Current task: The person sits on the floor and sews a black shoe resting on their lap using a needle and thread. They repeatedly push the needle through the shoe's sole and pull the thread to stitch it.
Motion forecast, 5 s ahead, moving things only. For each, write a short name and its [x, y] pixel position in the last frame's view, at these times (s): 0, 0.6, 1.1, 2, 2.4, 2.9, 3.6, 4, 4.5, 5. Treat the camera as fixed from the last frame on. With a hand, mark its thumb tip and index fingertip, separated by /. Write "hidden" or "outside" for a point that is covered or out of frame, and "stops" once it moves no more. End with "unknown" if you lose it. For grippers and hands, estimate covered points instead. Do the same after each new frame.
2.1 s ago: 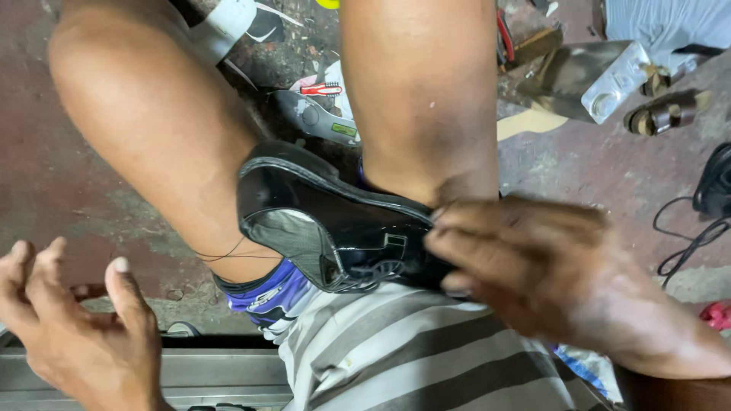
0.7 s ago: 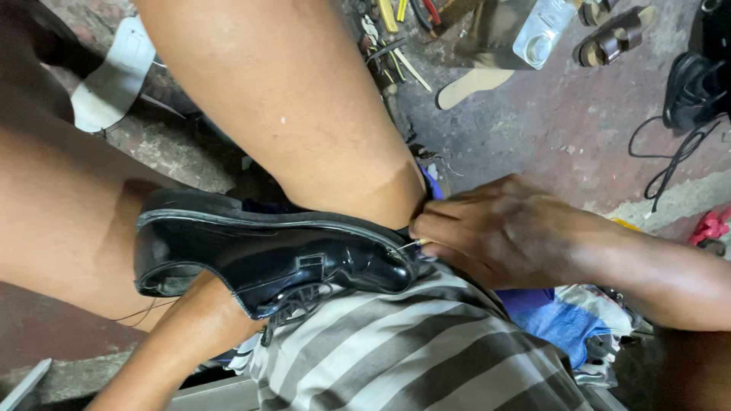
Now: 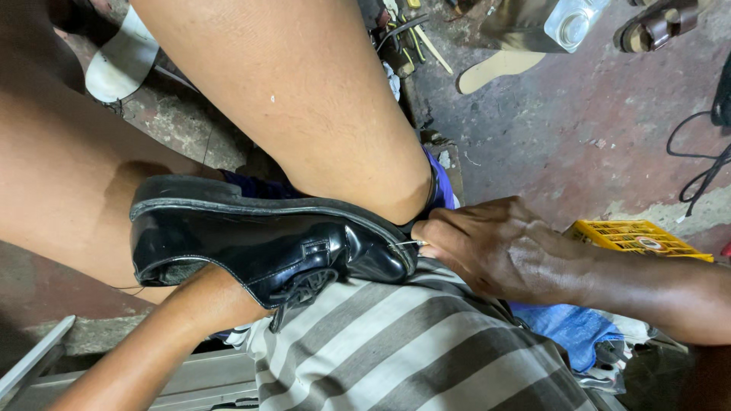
black leather dress shoe: [272, 240] [272, 236] [272, 238] [252, 243] [247, 245] [236, 234] [279, 230] [263, 246] [256, 249] [266, 248]
wooden-handled sewing awl: [419, 242] [416, 249] [447, 231] [506, 198] [481, 212] [451, 230] hidden hidden [445, 233] [428, 242]
black sewing thread: [137, 292] [139, 290] [139, 286] [466, 143] [147, 293] [141, 292] [530, 120] [147, 299] [407, 178] [421, 179]
left hand: [315, 273]/[327, 236] [317, 266]/[323, 238] [312, 278]/[328, 236] [180, 304]/[193, 277] [407, 256]/[398, 235] [359, 242]/[374, 205] [440, 296]/[425, 163] [433, 286]/[404, 156] [191, 313]/[176, 284] [228, 299]/[203, 307]
right hand: [431, 257]/[421, 237] [424, 260]/[413, 235] [444, 265]/[416, 232] [456, 218]/[513, 184] [440, 248]/[486, 210] [427, 254]/[429, 246] [597, 56]/[617, 46] [468, 243]/[449, 214] [429, 271]/[411, 217] [386, 287]/[386, 226]

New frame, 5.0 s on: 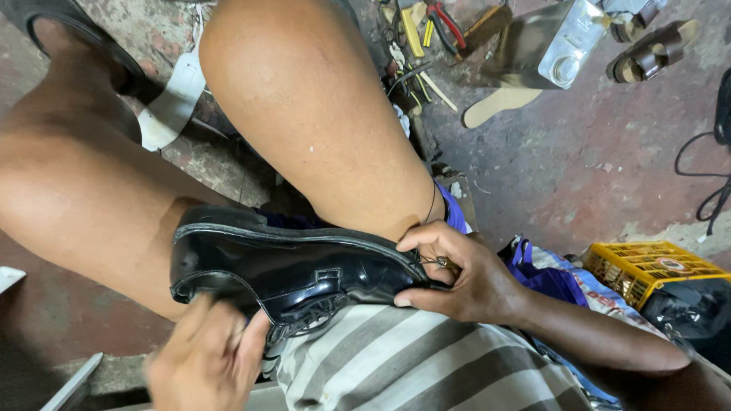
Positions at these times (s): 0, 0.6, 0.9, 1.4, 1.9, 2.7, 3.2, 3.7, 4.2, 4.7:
black leather dress shoe: [291, 268] [304, 262] [304, 255] [287, 270] [280, 269] [296, 258] [294, 256] [289, 259] stops
wooden-handled sewing awl: [441, 261] [444, 259] [447, 255] [434, 261] [441, 262] [384, 260] [379, 246] hidden hidden hidden
black sewing thread: [433, 203] [156, 310] [169, 308] [185, 305] [172, 307] [169, 307] [172, 308] [167, 302] [166, 303] [162, 311]
left hand: [258, 315]/[235, 323] [81, 365]/[80, 373] [274, 305]/[261, 299] [280, 298]/[288, 279] [276, 291]/[280, 279] [288, 309]/[288, 293] [282, 297]/[269, 302] [285, 299]/[298, 268] [304, 293]/[311, 268] [308, 293]/[311, 277]
right hand: [402, 304]/[401, 247] [407, 297]/[407, 246] [410, 297]/[402, 242] [396, 303]/[387, 246] [422, 301]/[399, 229] [350, 265]/[377, 269] [344, 247]/[373, 256] [502, 174]/[484, 176] [455, 285]/[419, 252] [461, 308]/[418, 261]

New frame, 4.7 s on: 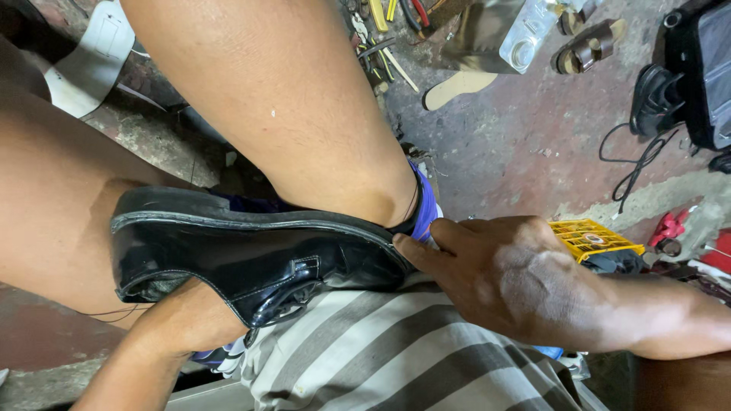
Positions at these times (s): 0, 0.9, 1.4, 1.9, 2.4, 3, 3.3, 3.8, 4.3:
black leather dress shoe: [260, 251] [265, 263] [263, 263] [257, 268] [253, 274] [255, 266] [272, 262] [263, 263] [272, 260]
wooden-handled sewing awl: hidden hidden [403, 249] [391, 257] [395, 254] [435, 238] stops
black sewing thread: [117, 313] [125, 312] [129, 303] hidden hidden [125, 327] [141, 311] [121, 323] hidden
left hand: [288, 282]/[288, 265] [283, 290]/[294, 253] [283, 293]/[297, 248] [307, 288]/[324, 253] [244, 326]/[251, 295] [230, 337]/[159, 311] [207, 350]/[188, 345] [216, 307]/[227, 306] [204, 361]/[194, 339]
right hand: [453, 289]/[408, 243] [448, 276]/[406, 243] [432, 247]/[409, 247] [424, 262]/[405, 246] [409, 251]/[411, 240] [307, 353]/[256, 336] [322, 361]/[303, 347] [298, 372]/[299, 349] [298, 369]/[290, 348]

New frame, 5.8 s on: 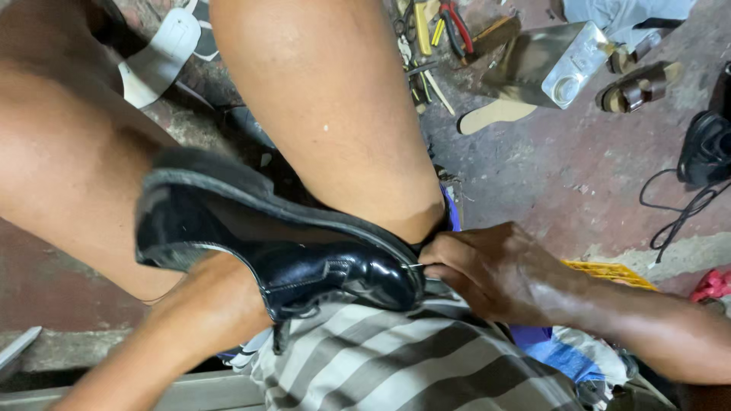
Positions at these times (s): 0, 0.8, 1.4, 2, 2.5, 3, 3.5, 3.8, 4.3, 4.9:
black leather dress shoe: [283, 245] [288, 246] [288, 244] [269, 243] [292, 236] [304, 226] [280, 252] [289, 239] [280, 241] [269, 244]
wooden-handled sewing awl: [418, 265] [409, 270] [430, 259] [455, 247] [505, 255] [449, 261] [465, 255] [456, 257] [440, 261] [423, 264]
black sewing thread: [154, 299] [179, 291] [183, 290] [179, 290] [202, 282] [233, 270] [194, 306] [208, 276] [195, 293] [192, 294]
left hand: [300, 293]/[304, 272] [330, 275]/[335, 251] [329, 277]/[340, 242] [302, 277]/[298, 249] [348, 337]/[324, 324] [411, 263]/[417, 241] [430, 302]/[414, 207] [443, 324]/[420, 202] [436, 295]/[402, 180] [217, 320]/[203, 304]
right hand: [435, 276]/[428, 263] [435, 284]/[418, 265] [445, 281]/[428, 266] [431, 270]/[488, 241] [453, 270]/[508, 243] [439, 290]/[437, 259] [434, 281]/[433, 271] [494, 202]/[488, 193] [480, 263]/[465, 234] [393, 311]/[393, 240]

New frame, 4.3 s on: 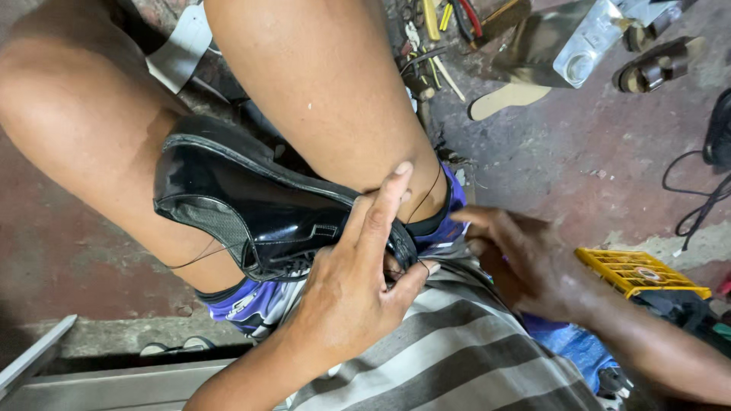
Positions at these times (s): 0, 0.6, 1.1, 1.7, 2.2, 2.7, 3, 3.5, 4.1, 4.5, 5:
black leather dress shoe: [280, 215] [272, 222] [306, 214] [284, 225] [271, 226] [268, 215] [282, 209] [284, 217] [286, 220] [276, 224] [278, 227]
wooden-handled sewing awl: [434, 244] [417, 247] [432, 246] [427, 251] [443, 239] [463, 225] [454, 216] [381, 243] [394, 245] [404, 247] hidden
black sewing thread: [200, 255] [199, 266] [165, 242] [437, 192] [144, 247] [147, 239] [162, 232] [152, 250] [156, 244] [140, 255] [140, 256]
left hand: [427, 271]/[394, 157] [222, 292]/[210, 276] outside [248, 271]/[223, 270] [243, 266]/[247, 250] [261, 264]/[260, 249] [254, 282]/[246, 256] [274, 264]/[260, 264] [265, 266]/[265, 250] [289, 262]/[306, 228] [298, 261]/[313, 232]
right hand: [476, 248]/[461, 219] [389, 291]/[391, 222] [394, 277]/[403, 229] [389, 287]/[391, 233] [459, 289]/[429, 206] [436, 243]/[443, 239] [437, 226]/[437, 244] [352, 242]/[376, 253] [477, 197]/[462, 176] [453, 269]/[416, 240] [457, 285]/[404, 239]

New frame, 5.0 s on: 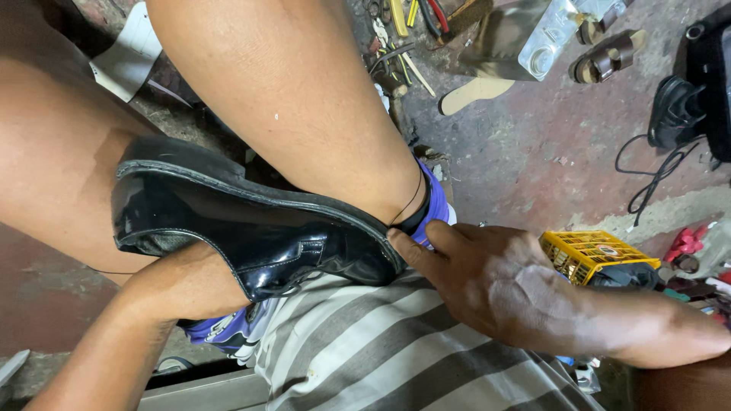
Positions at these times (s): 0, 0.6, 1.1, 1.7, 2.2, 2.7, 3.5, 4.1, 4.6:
black leather dress shoe: [260, 228] [258, 234] [259, 238] [255, 241] [257, 236] [242, 232] [263, 246] [272, 227] [277, 245]
wooden-handled sewing awl: hidden hidden [391, 235] [386, 244] [385, 243] [399, 248] [428, 257] [397, 240] [399, 243]
black sewing thread: [112, 271] [118, 273] [124, 267] hidden hidden [175, 272] [147, 287] [141, 267] hidden
left hand: [284, 263]/[298, 230] [281, 269]/[296, 229] [276, 276]/[294, 232] [298, 270]/[296, 255] [209, 284]/[216, 257] [161, 309]/[121, 286] [234, 282]/[233, 278] [287, 256]/[297, 223] [317, 265]/[321, 242]
right hand: [448, 274]/[392, 231] [444, 271]/[391, 236] [431, 240]/[402, 233] [418, 257]/[405, 241] [393, 242]/[401, 238] [342, 330]/[319, 280] [299, 354]/[295, 339] [406, 250]/[415, 237] [409, 258]/[405, 241]

